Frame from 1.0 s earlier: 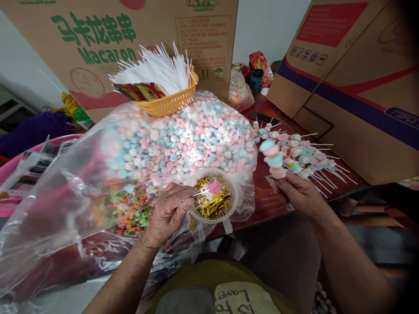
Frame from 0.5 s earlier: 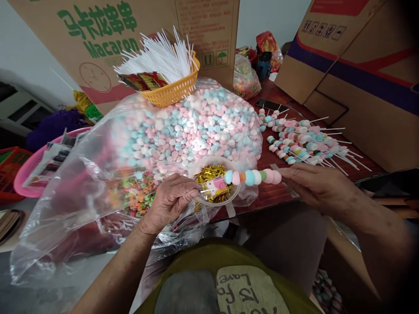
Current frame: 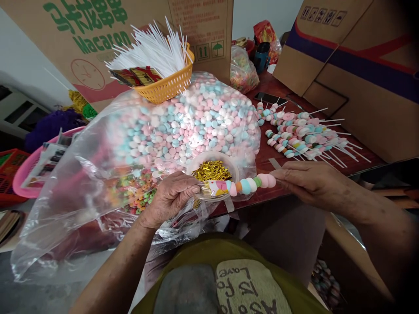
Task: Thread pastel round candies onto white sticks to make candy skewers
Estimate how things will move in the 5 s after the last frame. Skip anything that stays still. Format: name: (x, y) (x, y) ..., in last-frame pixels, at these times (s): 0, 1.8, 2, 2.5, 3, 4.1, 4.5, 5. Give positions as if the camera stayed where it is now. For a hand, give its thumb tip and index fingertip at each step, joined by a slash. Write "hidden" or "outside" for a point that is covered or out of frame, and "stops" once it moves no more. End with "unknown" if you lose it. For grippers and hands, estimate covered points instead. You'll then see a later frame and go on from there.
pastel candy skewer with pink end: (244, 185) (227, 196) (222, 192) (209, 199) hidden (184, 212) (171, 245) (184, 209)
clear printed candy wrapper: (214, 188) (218, 197) (216, 197) (212, 198) hidden (184, 212) (172, 243) (183, 210)
left hand: (198, 191)/(204, 190) (232, 211)/(217, 201) (234, 212)/(228, 187) (217, 218)/(213, 210) (222, 209)/(220, 195) (199, 219)/(200, 220) (199, 230)/(190, 239) (184, 210)/(187, 212)
right hand: (283, 178)/(274, 181) (258, 193)/(253, 198) (247, 192)/(240, 196) (239, 194)/(230, 199) (218, 201)/(221, 205) (191, 202)/(204, 213) (198, 223)/(189, 216) (201, 191)/(209, 203)

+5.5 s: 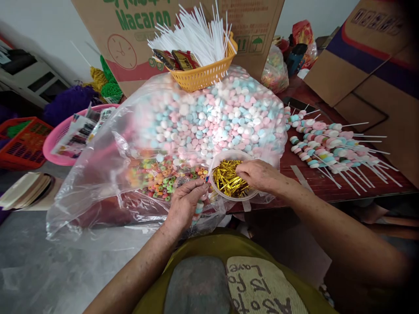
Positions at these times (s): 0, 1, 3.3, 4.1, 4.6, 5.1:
pastel candy skewer with pink end: (200, 207) (213, 208) hidden hidden hidden hidden
clear printed candy wrapper: (200, 205) (213, 206) hidden hidden hidden hidden
clear printed candy wrapper: hidden hidden hidden (243, 193) (237, 175) (227, 174)
left hand: (209, 184)/(208, 191) (224, 186)/(221, 197) (192, 175)/(194, 180) (245, 199)/(243, 203) (228, 184)/(233, 182) (214, 184)/(221, 183)
right hand: (241, 173)/(244, 180) (223, 191)/(228, 195) (269, 194)/(266, 176) (251, 189)/(254, 197) (317, 150)/(318, 151) unknown

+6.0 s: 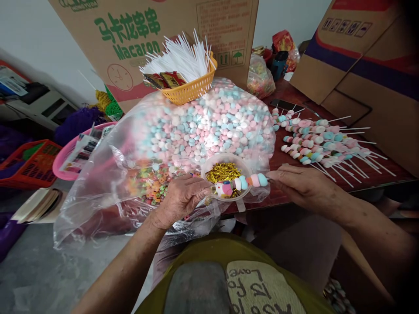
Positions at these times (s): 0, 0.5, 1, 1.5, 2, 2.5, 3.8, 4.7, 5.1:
pastel candy skewer with blue ends: (242, 183) (233, 188) (233, 192) (233, 193) (226, 199) (221, 195) (211, 192) (206, 196) (200, 195)
clear printed candy wrapper: (220, 189) (218, 189) (216, 193) (221, 197) (222, 199) (222, 195) (216, 191) (206, 195) (201, 194)
left hand: (208, 191)/(212, 187) (217, 209)/(212, 181) (224, 201)/(215, 188) (234, 218)/(222, 206) (223, 212)/(227, 190) (216, 211)/(214, 203) (212, 194)/(217, 176) (212, 199)/(217, 210) (212, 197)/(206, 214)
right hand: (276, 182)/(264, 181) (266, 186)/(258, 186) unknown

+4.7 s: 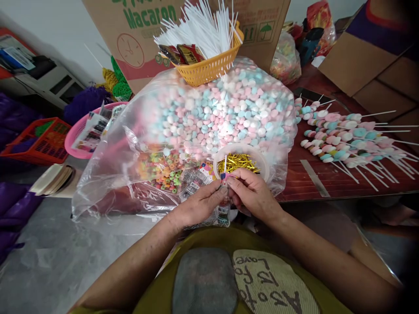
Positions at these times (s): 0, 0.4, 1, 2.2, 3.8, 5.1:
pastel candy skewer with blue ends: (222, 186) (216, 183) (221, 190) (216, 197) (184, 187) hidden
clear printed candy wrapper: (222, 185) (217, 183) (220, 191) (216, 197) (184, 187) hidden
left hand: (230, 190)/(232, 200) (229, 187)/(221, 203) (219, 192)/(221, 193) (224, 176)/(228, 177) (177, 180)/(187, 181) (206, 168)/(201, 172)
right hand: (225, 180)/(229, 189) (239, 179)/(228, 176) (235, 177)/(239, 190) (223, 174)/(216, 152) (188, 179)/(194, 189) (412, 221)/(386, 212)

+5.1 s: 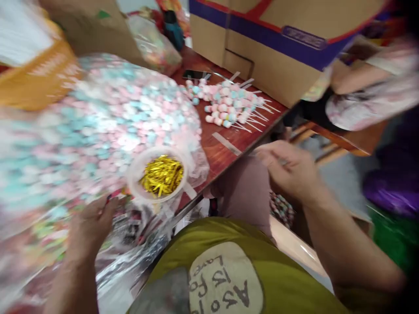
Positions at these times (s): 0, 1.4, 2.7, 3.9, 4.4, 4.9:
pastel candy skewer with orange center: hidden hidden (149, 129) (182, 175) (174, 188) (167, 200)
clear printed candy wrapper: (118, 195) (143, 174) (142, 202) (132, 199) (151, 203) (154, 210)
left hand: (124, 200)/(120, 207) (136, 185)/(144, 184) (131, 209)/(132, 214) (96, 222)/(108, 226) (124, 210)/(129, 214) (172, 215)/(161, 210)
right hand: (263, 156)/(255, 156) (228, 121)/(230, 128) (142, 191)/(147, 179) (212, 165)/(195, 165) unknown

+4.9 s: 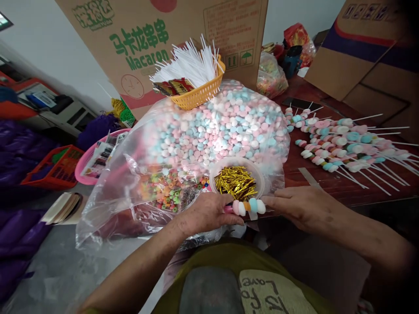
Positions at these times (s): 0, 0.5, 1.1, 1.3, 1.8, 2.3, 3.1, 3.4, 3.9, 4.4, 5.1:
pastel candy skewer with orange center: (242, 208) (235, 203) (230, 206) (231, 210) (231, 209) (229, 198) (222, 204) (221, 205) (223, 212) (220, 207) (218, 213)
clear printed candy wrapper: (228, 208) (223, 204) (215, 210) (218, 211) (219, 208) (219, 198) (218, 205) (221, 205) (225, 212) (227, 203) (219, 211)
left hand: (244, 224)/(232, 212) (222, 204)/(223, 190) (213, 239)/(217, 225) (225, 239)/(223, 227) (218, 215)/(212, 203) (228, 213)/(217, 199) (218, 223)/(221, 217) (223, 216)/(222, 210) (242, 234)/(238, 219) (224, 211)/(228, 214) (221, 198)/(219, 202)
right hand: (273, 203)/(261, 205) (266, 205)/(263, 211) (267, 201)/(257, 205) (267, 205)/(258, 209) (257, 212)/(270, 218) (260, 198)/(247, 195) (259, 200)/(256, 205) (251, 200)/(255, 210) (241, 204)/(249, 214) (250, 193)/(266, 202) (224, 202)/(228, 211)

